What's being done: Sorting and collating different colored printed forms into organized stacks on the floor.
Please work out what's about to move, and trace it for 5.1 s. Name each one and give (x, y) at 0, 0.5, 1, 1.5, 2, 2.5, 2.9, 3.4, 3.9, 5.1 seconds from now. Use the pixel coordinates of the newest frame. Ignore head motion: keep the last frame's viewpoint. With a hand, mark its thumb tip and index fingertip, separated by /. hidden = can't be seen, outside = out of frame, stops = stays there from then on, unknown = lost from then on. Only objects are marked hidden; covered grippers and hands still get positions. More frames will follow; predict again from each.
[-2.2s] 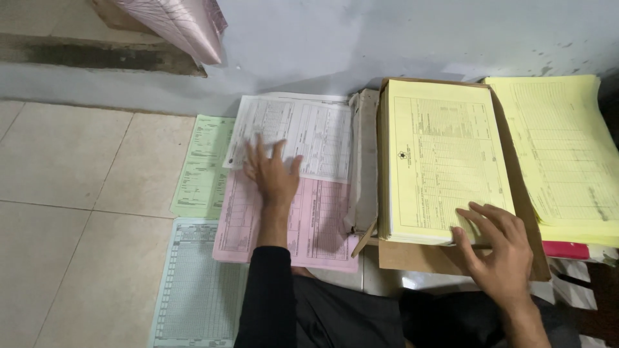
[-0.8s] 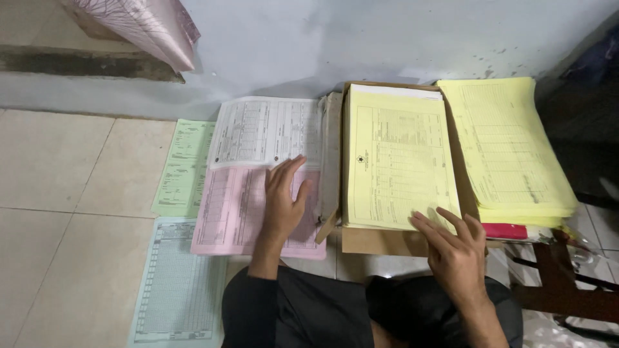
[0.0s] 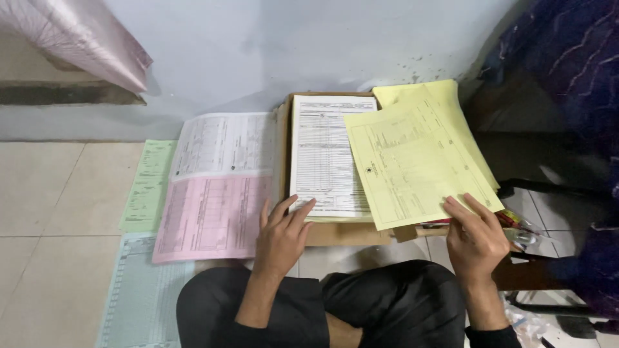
yellow form with black emblem: (418, 162) (435, 136) stops
white form with dense table: (325, 157) (343, 151) (343, 163) (303, 212) (265, 207) (235, 203) (204, 202) (185, 208) (220, 163) (227, 147)
left hand: (310, 223)/(314, 201) (304, 218)/(310, 207) (304, 220)/(317, 216) (237, 190)/(239, 193) (177, 225)/(205, 206) (186, 214)/(187, 196) (160, 206)/(156, 192) (143, 217)/(132, 204) (173, 160)/(166, 149) (266, 158)/(255, 148)
right hand: (457, 204)/(444, 206) (471, 186)/(468, 176) (430, 206)/(423, 190) (362, 233)/(344, 207) (302, 237)/(300, 222) (288, 230)/(283, 225) (246, 241)/(237, 212) (225, 239)/(213, 221) (215, 232)/(217, 205) (368, 257)/(368, 227)

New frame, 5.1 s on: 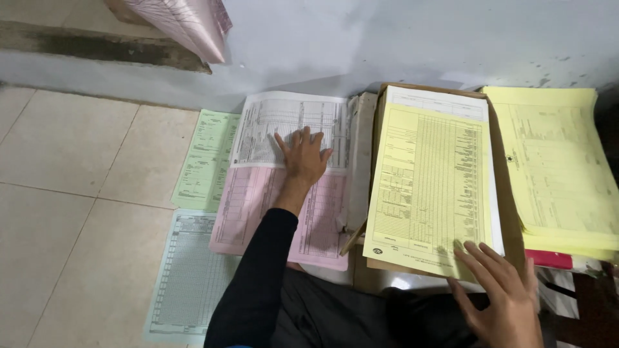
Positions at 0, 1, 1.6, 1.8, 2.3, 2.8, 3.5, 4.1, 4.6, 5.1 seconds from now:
yellow checklist form with oval logo: (429, 189) (445, 198) (382, 262) (354, 292) (366, 260) (508, 209) (554, 181) (540, 161) (533, 155) (533, 155)
white form with two table sections: (438, 102) (438, 102) (438, 102) (438, 102) (438, 102) (438, 102) (438, 102) (424, 165) (431, 163) (415, 209)
left hand: (331, 148)/(319, 135) (390, 262)/(414, 236) (356, 284)/(352, 292) (327, 282)/(321, 283) (407, 208)/(397, 182) (505, 166)/(489, 128) (401, 221)/(406, 199) (402, 220)/(404, 201) (411, 206)/(412, 204) (365, 268)/(346, 239)
right hand: (451, 289)/(458, 256) (481, 292)/(481, 284) (487, 291)/(458, 267) (505, 308)/(440, 273) (476, 302)/(461, 288) (589, 289)/(570, 281) (599, 251)/(594, 242) (585, 211)/(567, 219) (530, 258)/(550, 226) (458, 267)/(470, 264)

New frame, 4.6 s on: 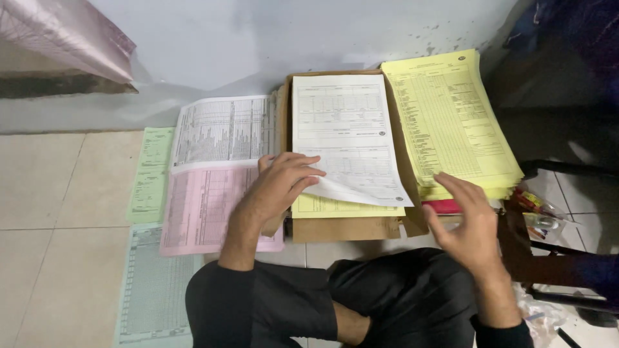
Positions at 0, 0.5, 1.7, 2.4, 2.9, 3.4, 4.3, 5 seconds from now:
white form with two table sections: (346, 141) (318, 192) (145, 194) (186, 166) (208, 134) (212, 133) stops
yellow form with black emblem: (343, 207) (343, 207) (343, 207) (343, 207) (343, 207) (343, 207) (343, 207) (342, 161)
left hand: (316, 182)/(322, 180) (266, 244)/(254, 222) (152, 198)/(146, 186) (181, 181)/(164, 179) (214, 151)/(184, 148) (230, 164)/(234, 156) (254, 166)/(243, 146) (252, 156)/(239, 139)
right hand: (428, 209)/(438, 178) (362, 229)/(366, 224) (242, 207)/(217, 192) (229, 196)/(216, 181) (228, 185)/(222, 164) (239, 180)/(241, 158) (334, 254)/(331, 222) (373, 239)/(361, 221)

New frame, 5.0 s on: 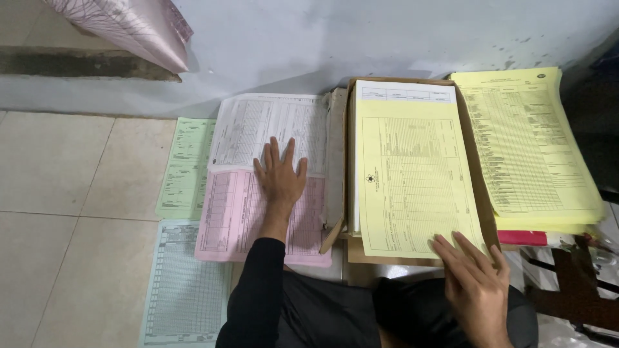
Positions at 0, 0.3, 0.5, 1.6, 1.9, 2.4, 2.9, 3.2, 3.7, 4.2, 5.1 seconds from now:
yellow form with black emblem: (417, 179) (417, 177) (415, 177) (416, 172) (414, 175) (420, 173) (432, 189) (469, 215) (577, 207) (530, 150) (525, 147)
white form with three sections: (406, 93) (406, 93) (406, 93) (406, 93) (406, 93) (406, 93) (406, 93) (406, 93) (406, 93) (406, 93) (418, 163)
left hand: (304, 160)/(290, 140) (304, 158)/(285, 139) (304, 155)/(285, 137) (236, 131)/(208, 137) (224, 137)/(208, 148) (223, 135)/(186, 127) (386, 274)/(390, 243) (386, 278)/(386, 248) (377, 248)/(382, 214) (368, 241)/(379, 219) (398, 225)/(402, 222)
right hand: (445, 267)/(435, 247) (447, 265)/(437, 245) (444, 265)/(435, 244) (447, 260)/(437, 240) (445, 259)/(436, 241) (447, 260)/(439, 242) (466, 273)/(457, 256) (527, 283)/(524, 273) outside (565, 222)/(565, 202) (488, 253)/(507, 225)

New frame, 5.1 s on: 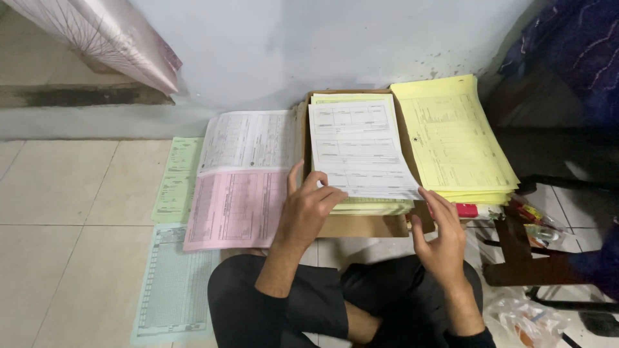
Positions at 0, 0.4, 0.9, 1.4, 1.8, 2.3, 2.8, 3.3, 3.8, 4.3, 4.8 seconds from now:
white form with three sections: (360, 153) (345, 215) (288, 216) (232, 177) (246, 153) (250, 146) (250, 148) (254, 147) (245, 144) stops
left hand: (340, 198)/(342, 194) (250, 211)/(238, 204) (321, 254)/(292, 225) (216, 198)/(189, 184) (233, 176)/(201, 168) (247, 169)/(215, 163) (261, 161)/(230, 160) (223, 149)/(197, 148) (280, 171)/(276, 151) (273, 177)/(283, 157) (246, 150)/(223, 144)
right hand: (414, 218)/(421, 191) (374, 227)/(375, 218) (306, 249)/(305, 240) (333, 225)/(337, 203) (352, 204)/(357, 192) (356, 206)/(360, 196) (358, 205)/(361, 195) (361, 205)/(362, 196) (362, 205)/(363, 196) (363, 206)/(362, 198) (367, 207)/(366, 201)

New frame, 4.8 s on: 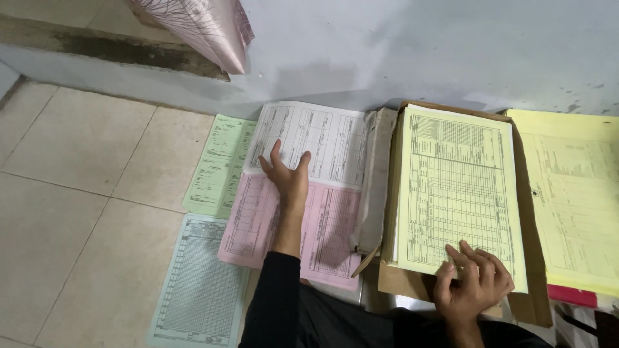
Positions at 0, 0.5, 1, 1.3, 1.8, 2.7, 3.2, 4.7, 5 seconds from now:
yellow-green form with grid: (459, 193) (459, 193) (459, 193) (459, 193) (459, 193) (478, 223) outside outside outside
white form with four panels: hidden hidden hidden hidden hidden (487, 131) (487, 131) (459, 288) (433, 273)
left hand: (308, 156)/(280, 142) (328, 164)/(310, 142) (349, 181)/(336, 159) (350, 188)/(342, 165) (351, 187)/(338, 163) (366, 216)/(363, 201) (413, 263)/(423, 239) outside/(407, 317) (399, 347)/(375, 305)
right hand: (451, 261)/(451, 253) (446, 261)/(447, 249) (442, 259)/(445, 249) (443, 259)/(446, 248) (444, 259)/(447, 248) (483, 299)/(476, 279) outside outside outside/(412, 331)

